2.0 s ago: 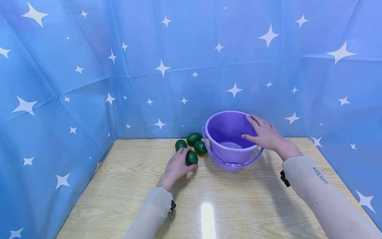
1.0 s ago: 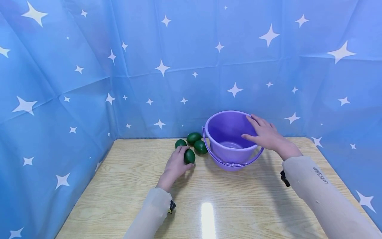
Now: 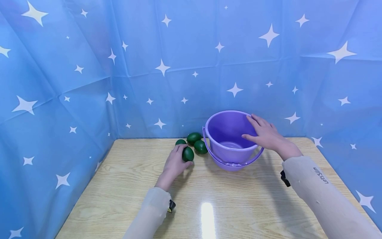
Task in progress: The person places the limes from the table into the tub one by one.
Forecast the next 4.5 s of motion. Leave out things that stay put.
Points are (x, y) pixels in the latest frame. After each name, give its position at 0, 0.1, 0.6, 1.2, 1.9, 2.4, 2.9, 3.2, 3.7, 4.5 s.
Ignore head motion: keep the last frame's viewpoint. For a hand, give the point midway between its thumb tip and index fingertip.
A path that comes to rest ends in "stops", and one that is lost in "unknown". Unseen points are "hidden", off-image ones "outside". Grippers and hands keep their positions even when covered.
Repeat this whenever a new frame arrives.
dark green lime: (187, 155) (187, 154) (187, 153) (187, 151) (186, 149) (186, 148) (185, 146) (185, 145) (186, 144) (187, 141)
left hand: (194, 153) (194, 153) (194, 152) (193, 150) (193, 148) (192, 147) (192, 145) (192, 144) (193, 142) (194, 140)

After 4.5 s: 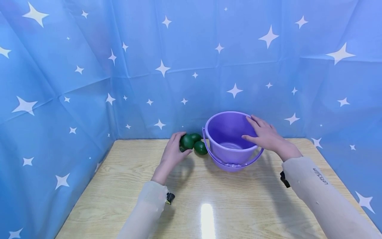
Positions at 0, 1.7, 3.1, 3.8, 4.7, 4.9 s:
dark green lime: (187, 142) (188, 138) (189, 135) (190, 132) (194, 128) (195, 128)
left hand: (194, 141) (195, 138) (196, 135) (197, 131) (202, 128) (203, 127)

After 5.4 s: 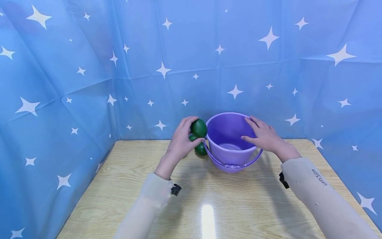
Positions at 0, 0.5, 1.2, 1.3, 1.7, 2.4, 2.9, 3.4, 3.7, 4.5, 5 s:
dark green lime: (199, 128) (200, 129) (202, 128) (203, 128) (204, 128) (206, 127) (208, 126) (210, 125) (211, 125) (217, 126) (219, 125)
left hand: (206, 128) (207, 128) (210, 128) (210, 128) (212, 128) (214, 126) (216, 126) (218, 125) (220, 125) (225, 126) (227, 125)

